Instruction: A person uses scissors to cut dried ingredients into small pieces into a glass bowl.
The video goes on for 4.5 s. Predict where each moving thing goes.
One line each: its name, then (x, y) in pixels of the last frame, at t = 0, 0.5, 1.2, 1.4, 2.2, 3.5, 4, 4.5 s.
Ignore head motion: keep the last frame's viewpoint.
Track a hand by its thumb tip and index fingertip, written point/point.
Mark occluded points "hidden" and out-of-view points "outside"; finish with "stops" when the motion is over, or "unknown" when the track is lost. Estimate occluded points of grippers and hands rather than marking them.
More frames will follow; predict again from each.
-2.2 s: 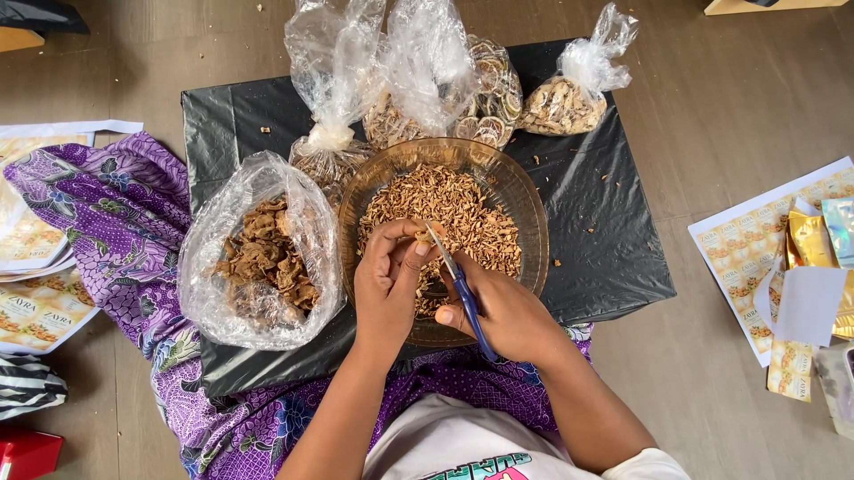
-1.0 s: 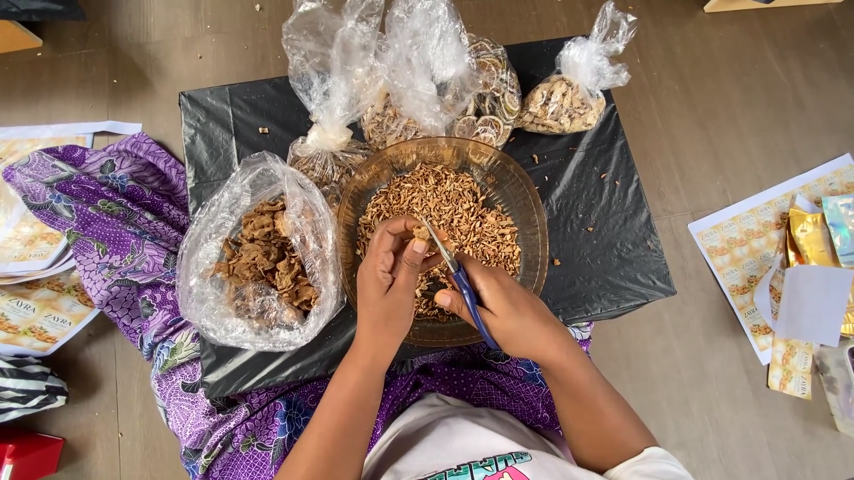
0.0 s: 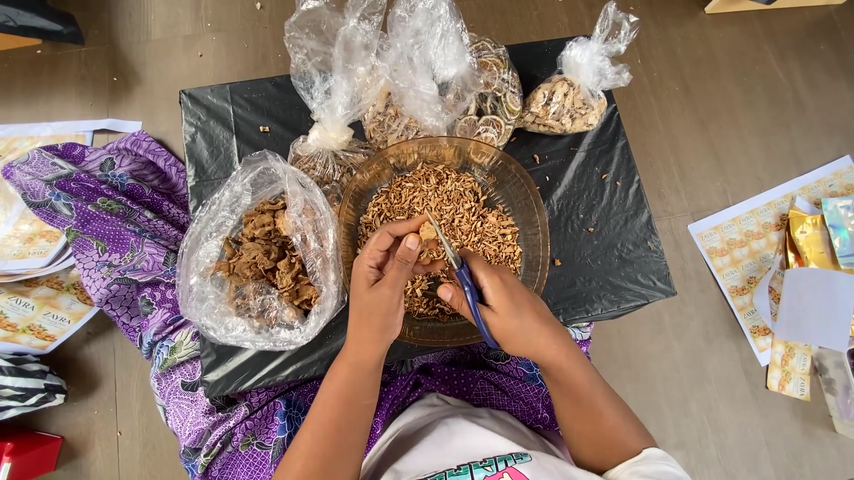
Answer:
left hand: (415, 236)/(427, 216) (421, 241)/(427, 222) (414, 241)/(424, 226) (422, 242)/(428, 227) (418, 243)/(426, 232) (426, 243)/(430, 225) (419, 242)/(427, 223) (405, 229)/(416, 201)
right hand: (446, 289)/(455, 266) (437, 305)/(458, 258) (446, 298)/(455, 265) (437, 304)/(451, 262) (445, 296)/(455, 261) (446, 304)/(449, 263) (450, 296)/(453, 263) (440, 287)/(450, 270)

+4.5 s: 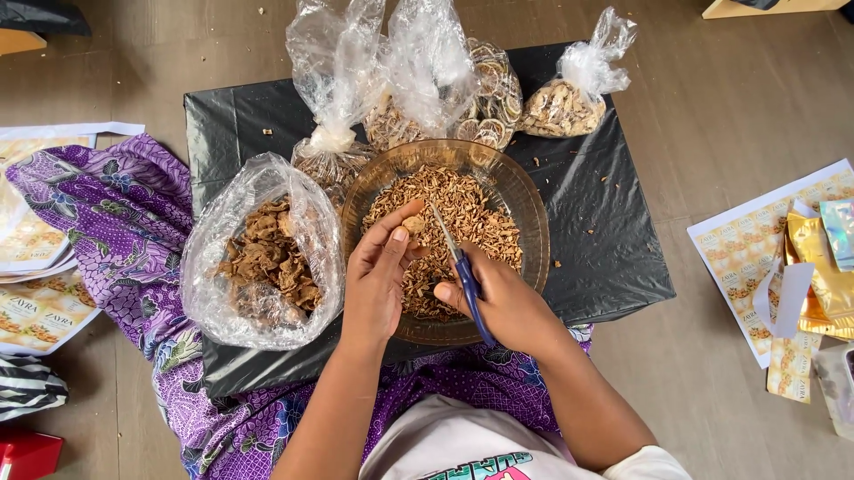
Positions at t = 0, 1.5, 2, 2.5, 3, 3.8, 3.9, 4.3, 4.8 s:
blue-handled scissors: (464, 271) (460, 284) (458, 282) (514, 269) (546, 265) (555, 277) (553, 281) (537, 274) (481, 276)
small dried root slice: (414, 224) (404, 233) (406, 230) (343, 174) hidden hidden hidden hidden hidden
pale dried root slice: hidden hidden hidden hidden hidden hidden hidden (402, 171) (448, 220)
left hand: (404, 229)/(415, 202) (402, 235)/(402, 217) (399, 232)/(399, 217) (342, 180)/(339, 152) (325, 177)/(346, 155) (366, 163)/(375, 139) (362, 152)/(372, 142) (397, 173)/(410, 137) (448, 230)/(441, 202)
right hand: (439, 287)/(450, 270) (439, 307)/(452, 267) (434, 309)/(445, 277) (476, 274)/(490, 257) (507, 269)/(519, 256) (513, 289)/(530, 270) (513, 290)/(530, 272) (500, 299)/(515, 267) (449, 298)/(463, 263)

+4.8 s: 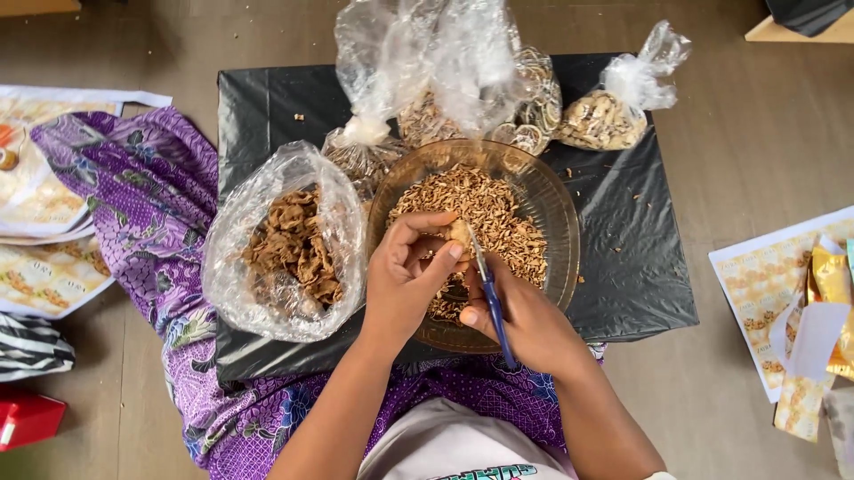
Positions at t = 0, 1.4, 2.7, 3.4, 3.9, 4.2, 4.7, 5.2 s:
blue-handled scissors: (488, 289) (471, 293) stops
pale dried root slice: (458, 235) (412, 248) (425, 252) (420, 253) (422, 256) (415, 253) (427, 258) (427, 259)
left hand: (458, 245)/(451, 217) (413, 256)/(396, 232) (422, 259)/(412, 240) (419, 253)/(406, 229) (424, 259)/(406, 241) (418, 259)/(405, 236) (425, 265)/(412, 254) (425, 263)/(414, 255)
right hand: (457, 310)/(471, 275) (444, 321)/(463, 274) (442, 328)/(455, 284) (442, 330)/(458, 285) (440, 330)/(454, 287) (438, 333)/(453, 285) (445, 321)/(463, 280) (446, 320)/(462, 283)

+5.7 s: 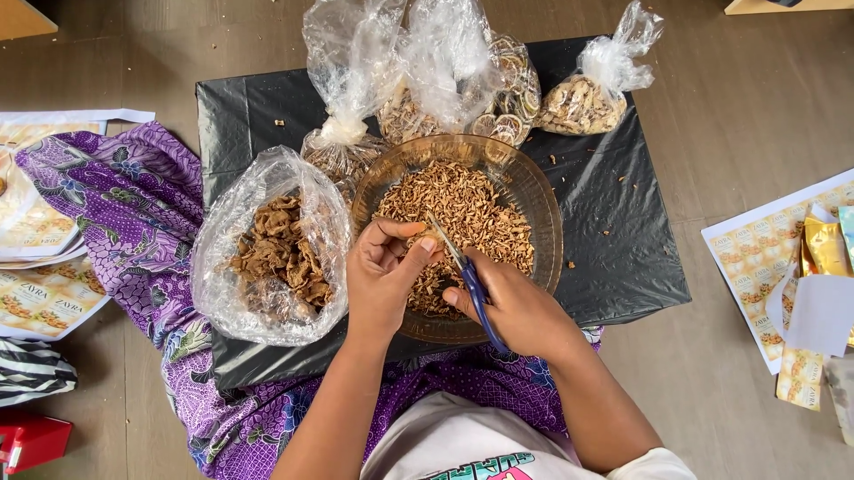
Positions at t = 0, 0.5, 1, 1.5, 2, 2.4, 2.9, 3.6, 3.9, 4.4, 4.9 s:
pale dried root slice: (430, 239) (433, 239) (431, 239) (417, 235) (280, 228) hidden hidden hidden hidden hidden hidden
open clear plastic bag of brown dried slices: (272, 248) (272, 248) (272, 248) (272, 248) (272, 248) (272, 248) (270, 242) (261, 232) (277, 264) stops
left hand: (430, 244)/(421, 234) (428, 241)/(424, 228) (433, 241)/(427, 230) (419, 238)/(413, 227) (282, 250)/(266, 210) (296, 273)/(319, 236) (298, 304)/(312, 276) (263, 266)/(271, 278) (333, 360)/(327, 307) (297, 316)/(295, 299) (298, 286)/(281, 238)
right hand: (447, 295)/(463, 262) (453, 294)/(457, 269) (456, 299)/(461, 272) (447, 286)/(463, 265) (445, 282)/(463, 276) (451, 284)/(465, 277) (452, 291)/(467, 270) (452, 292)/(463, 275) (449, 300)/(459, 281) stops

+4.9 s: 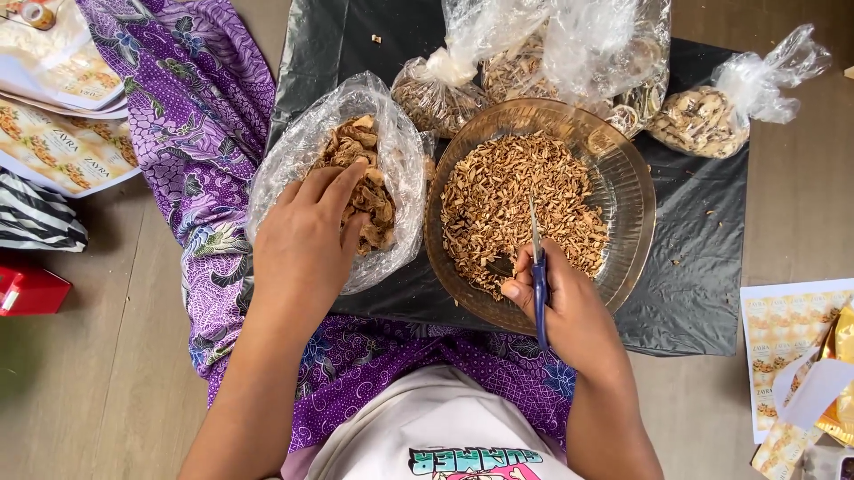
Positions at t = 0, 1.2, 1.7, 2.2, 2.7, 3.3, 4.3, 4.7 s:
blue-handled scissors: (539, 271) (533, 267) (532, 267) (552, 269) (559, 269) (548, 266) (552, 267) (561, 264)
large dried root slice: hidden (347, 170) (356, 194) (529, 192) (528, 202) (533, 203) (533, 204) (543, 213)
left hand: (358, 218)/(358, 161) (339, 180)/(339, 163) (347, 178)/(346, 153) (519, 209)/(512, 191) (518, 221)/(511, 205) (523, 213)/(520, 199) (524, 215)/(522, 201) (534, 224)/(529, 212)
right hand: (502, 285)/(517, 268) (500, 283)/(512, 272) (501, 281)/(511, 270) (519, 281)/(520, 256) (536, 275)/(536, 277) (526, 282)/(539, 250) (533, 270)/(533, 247) (541, 264)/(533, 263)

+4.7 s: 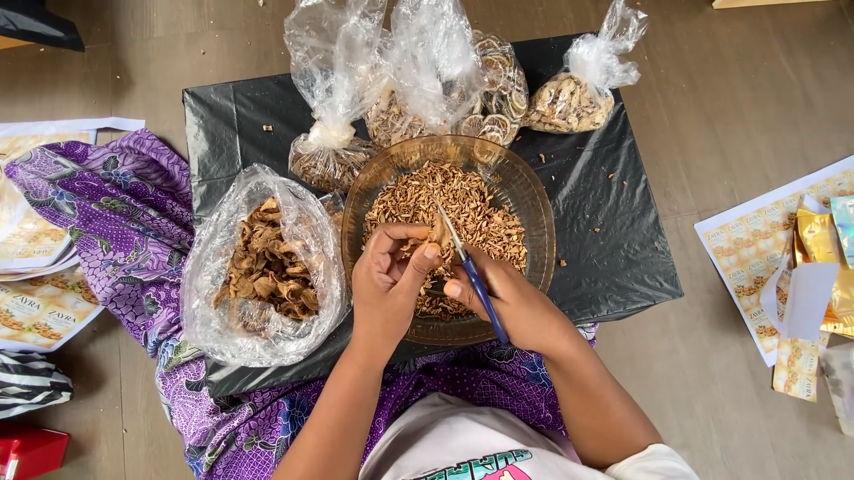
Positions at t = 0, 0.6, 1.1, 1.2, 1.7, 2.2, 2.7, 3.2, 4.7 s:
blue-handled scissors: (471, 271) (462, 279) (464, 277) (462, 280) (459, 284) (460, 287) (463, 281) (458, 287) (460, 278)
large dried root slice: (439, 233) (424, 240) (421, 238) (420, 239) (410, 240) (412, 239) (411, 237) (410, 236) (404, 234)
left hand: (433, 246)/(428, 236) (413, 238)/(418, 233) (410, 242)/(415, 234) (410, 242)/(417, 236) (401, 244)/(388, 211) (405, 237)/(397, 205) (405, 237)/(397, 202) (408, 237)/(400, 202) (402, 231)/(389, 202)
right hand: (450, 278)/(451, 277) (439, 306)/(455, 260) (446, 296)/(448, 276) (438, 306)/(449, 267) (433, 314)/(444, 278) (431, 322)/(443, 275) (444, 304)/(447, 279) (430, 324)/(440, 282) (443, 301)/(446, 282)

